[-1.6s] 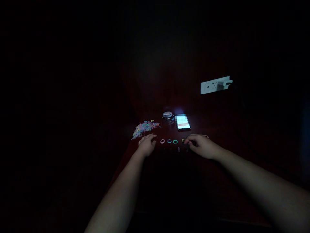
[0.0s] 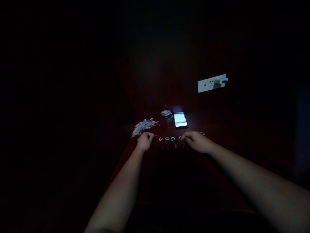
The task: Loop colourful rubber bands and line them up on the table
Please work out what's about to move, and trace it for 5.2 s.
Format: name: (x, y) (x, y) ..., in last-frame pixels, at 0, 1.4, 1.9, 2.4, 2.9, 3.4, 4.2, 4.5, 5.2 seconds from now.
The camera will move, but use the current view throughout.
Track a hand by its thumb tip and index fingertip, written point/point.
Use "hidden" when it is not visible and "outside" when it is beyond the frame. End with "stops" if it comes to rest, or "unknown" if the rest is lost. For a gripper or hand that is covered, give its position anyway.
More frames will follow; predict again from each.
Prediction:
purple paper clip: (155, 135) (178, 140) (178, 142) (177, 143) (178, 144) (177, 145) stops
left hand: (153, 135)/(154, 136) (177, 141)/(178, 142) (176, 144)/(176, 144) (176, 144)/(176, 145) (176, 148)/(177, 147) (173, 146)/(174, 145) (175, 149)/(177, 150) unknown
right hand: (186, 139)/(181, 141) (181, 141)/(180, 144) (180, 142)/(179, 144) (181, 142)/(180, 144) (181, 142)/(180, 144) (181, 143)/(178, 145) (181, 143)/(179, 143) (181, 147)/(180, 147) (183, 143)/(180, 144)

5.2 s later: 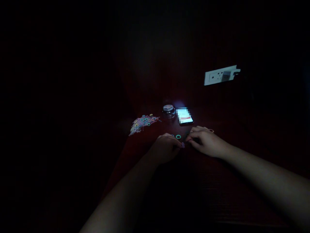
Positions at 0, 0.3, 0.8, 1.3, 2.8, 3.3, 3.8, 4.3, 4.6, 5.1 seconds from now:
green rubber band: hidden hidden hidden hidden (146, 124) (187, 138) stops
left hand: (179, 149)/(184, 148) (176, 148)/(184, 148) (153, 133)/(156, 131) (153, 132)/(153, 128) (147, 123)/(148, 121) (184, 136)/(181, 134) (185, 140)/(184, 139) (187, 140)/(190, 137) (187, 139)/(185, 140) (188, 141)/(186, 141)
right hand: (190, 141)/(187, 142) (190, 142)/(187, 145) (191, 138)/(192, 141) (190, 136)/(191, 140) (190, 137)/(194, 138) (186, 142)/(190, 141) (186, 143)/(190, 144) (187, 139)/(193, 142) stops

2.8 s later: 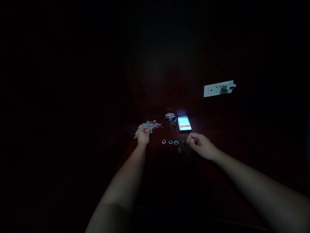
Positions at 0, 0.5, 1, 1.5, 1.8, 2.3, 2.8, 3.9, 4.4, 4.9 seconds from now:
green rubber band: (149, 129) (183, 144) (183, 144) (184, 143) (184, 144) (184, 144) (186, 144) (183, 143) (182, 144) (175, 137)
left hand: (150, 129)/(150, 127) (181, 142)/(179, 140) (182, 146)/(181, 145) (183, 146)/(186, 143) (183, 145)/(182, 146) (184, 147)/(183, 147) (184, 146)/(183, 147) (183, 146)/(182, 145) (182, 144)/(181, 145) (173, 139)/(173, 139)
right hand: (186, 144)/(190, 145) (182, 148)/(186, 147) (182, 148)/(185, 150) (183, 145)/(188, 149) (182, 147)/(188, 149) (185, 145)/(188, 148) (185, 147)/(192, 151) (184, 144)/(185, 147) (183, 146)/(186, 148) (186, 142)/(188, 144)

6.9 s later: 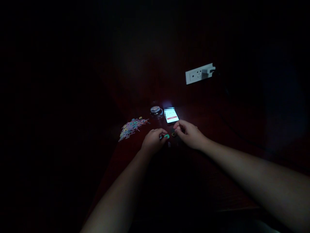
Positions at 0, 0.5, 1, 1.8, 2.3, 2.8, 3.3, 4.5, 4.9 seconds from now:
pink paper clip: hidden hidden hidden (168, 131) (172, 134) (171, 135) (172, 136) stops
left hand: (167, 138)/(167, 135) (150, 132)/(147, 129) (149, 132)/(143, 130) (167, 134)/(168, 131) (169, 135)/(169, 133) (168, 136)/(169, 134) (168, 137)/(169, 138) stops
right hand: (176, 131)/(175, 131) (177, 129)/(175, 130) (179, 127)/(178, 128) (173, 133)/(173, 132) (173, 135)/(176, 137) (173, 135)/(175, 137) (173, 138)/(173, 137) stops

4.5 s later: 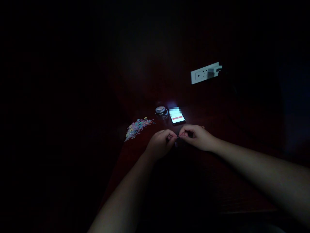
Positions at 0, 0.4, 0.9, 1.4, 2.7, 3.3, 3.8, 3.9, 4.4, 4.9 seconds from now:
pink paper clip: (178, 137) (178, 137) (177, 138) (169, 139) (168, 145) stops
left hand: (176, 138)/(176, 139) (176, 139)/(177, 138) (174, 139)/(175, 140) (169, 138)/(169, 139) (165, 143)/(168, 143) (165, 144)/(170, 141) (166, 151)/(172, 144) (167, 151)/(172, 144) (170, 149)/(172, 144) (154, 132)/(154, 128)
right hand: (180, 137)/(180, 138) (180, 136)/(180, 138) (180, 136)/(181, 139) (183, 130)/(185, 133) (186, 127)/(190, 128) (185, 128)/(188, 129) (184, 129)/(187, 131) stops

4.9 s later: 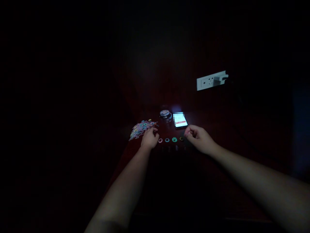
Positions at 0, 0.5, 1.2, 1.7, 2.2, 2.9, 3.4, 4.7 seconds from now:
small paper clip: hidden hidden hidden (158, 129) (164, 130) (178, 142) stops
left hand: (156, 134)/(157, 130) (158, 129)/(158, 126) (156, 130)/(159, 128) (157, 129)/(159, 128) (161, 132)/(162, 132) (174, 145)/(175, 145) (177, 145)/(178, 145) (177, 145)/(178, 142)
right hand: (184, 136)/(187, 137) (183, 135)/(186, 136) (184, 135)/(186, 136) (184, 135)/(187, 136) (182, 136)/(185, 137) (179, 142)/(182, 144) (180, 144)/(182, 145) (181, 145)/(184, 145)

